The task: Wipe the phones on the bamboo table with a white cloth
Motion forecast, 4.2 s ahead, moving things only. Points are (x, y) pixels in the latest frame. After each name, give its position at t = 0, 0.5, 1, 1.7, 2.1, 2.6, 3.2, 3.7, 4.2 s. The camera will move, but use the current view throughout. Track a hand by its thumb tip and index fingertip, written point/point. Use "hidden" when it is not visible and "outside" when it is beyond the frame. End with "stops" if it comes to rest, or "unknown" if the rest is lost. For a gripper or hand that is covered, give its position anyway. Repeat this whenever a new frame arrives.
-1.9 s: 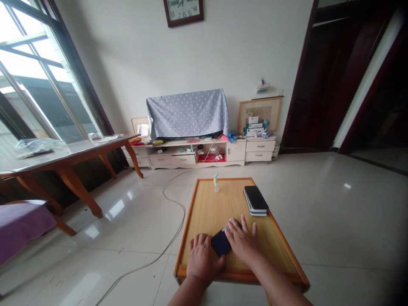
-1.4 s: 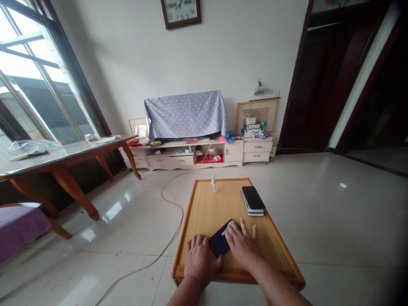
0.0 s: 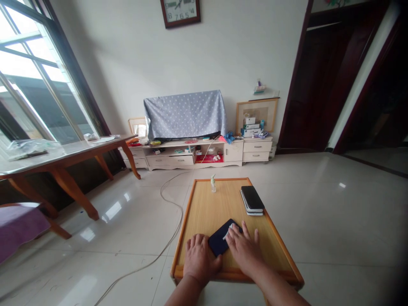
small white cloth: (231, 230) (243, 226) (211, 247) (243, 218) (223, 236) (219, 236) (213, 240) (219, 227) (221, 230)
right hand: (227, 239)/(225, 232) (245, 223)/(240, 221) (216, 249)/(212, 254) (249, 219)/(243, 214) (227, 235)/(224, 236) (222, 243)/(218, 243) (213, 253)/(205, 244) (219, 240)/(215, 231) (220, 242)/(216, 232)

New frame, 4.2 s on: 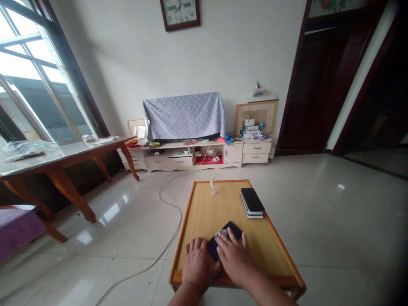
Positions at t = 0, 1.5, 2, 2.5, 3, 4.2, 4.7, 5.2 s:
small white cloth: (221, 234) (233, 230) (227, 238) (221, 242) hidden (233, 227) (229, 234) (231, 230)
right hand: (220, 247)/(216, 236) (232, 241)/(228, 234) (225, 246)/(223, 241) (218, 251)/(216, 246) unknown

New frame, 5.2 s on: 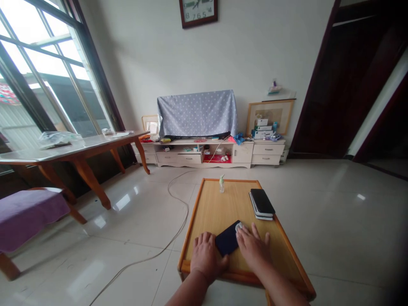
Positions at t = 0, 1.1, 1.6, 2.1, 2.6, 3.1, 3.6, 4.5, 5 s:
small white cloth: (240, 227) (224, 234) (232, 239) (237, 238) (232, 243) (225, 244) (226, 232) (228, 229) (231, 233)
right hand: (237, 236)/(235, 229) (224, 244)/(220, 235) (233, 248)/(228, 240) (238, 246)/(233, 239) (235, 249)/(229, 244) (228, 249)/(222, 244) (228, 238)/(222, 234) (229, 237)/(226, 228) (231, 242)/(227, 234)

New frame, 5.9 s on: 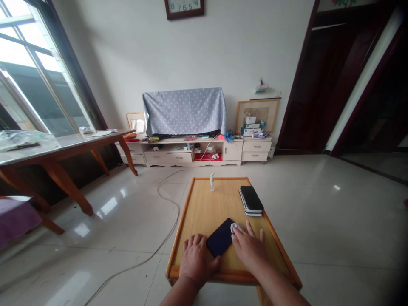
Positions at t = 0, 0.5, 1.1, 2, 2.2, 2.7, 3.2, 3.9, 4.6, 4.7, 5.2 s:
small white cloth: (234, 228) (230, 231) (227, 225) (214, 234) (212, 247) (211, 252) (218, 244) (230, 240) (224, 234) (225, 234) (220, 240)
right hand: (234, 236)/(231, 228) (230, 236)/(226, 230) (227, 236)/(223, 229) (216, 246)/(211, 237) (215, 254)/(210, 251) (215, 252)/(213, 256) (219, 251)/(215, 244) (230, 238)/(229, 240) (228, 232)/(225, 230) (229, 233)/(224, 230) (220, 251)/(217, 241)

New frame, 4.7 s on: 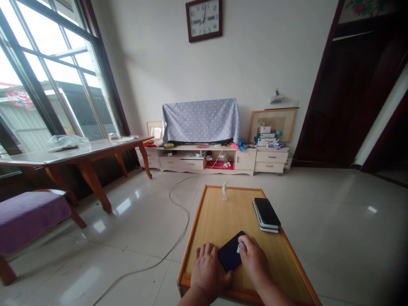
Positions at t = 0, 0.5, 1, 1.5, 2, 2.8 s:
small white cloth: (240, 247) (234, 252) (242, 243) (226, 245) (225, 244) (232, 246)
left hand: (231, 274)/(222, 256) (230, 272)/(222, 256) (230, 272)/(222, 254) (227, 266)/(222, 255) (229, 266)/(223, 254) (231, 270)/(223, 255)
right hand: (244, 245)/(238, 242) (235, 264)/(231, 253) (239, 255)/(236, 246) (227, 260)/(221, 250) (229, 251)/(224, 241) (235, 259)/(231, 245)

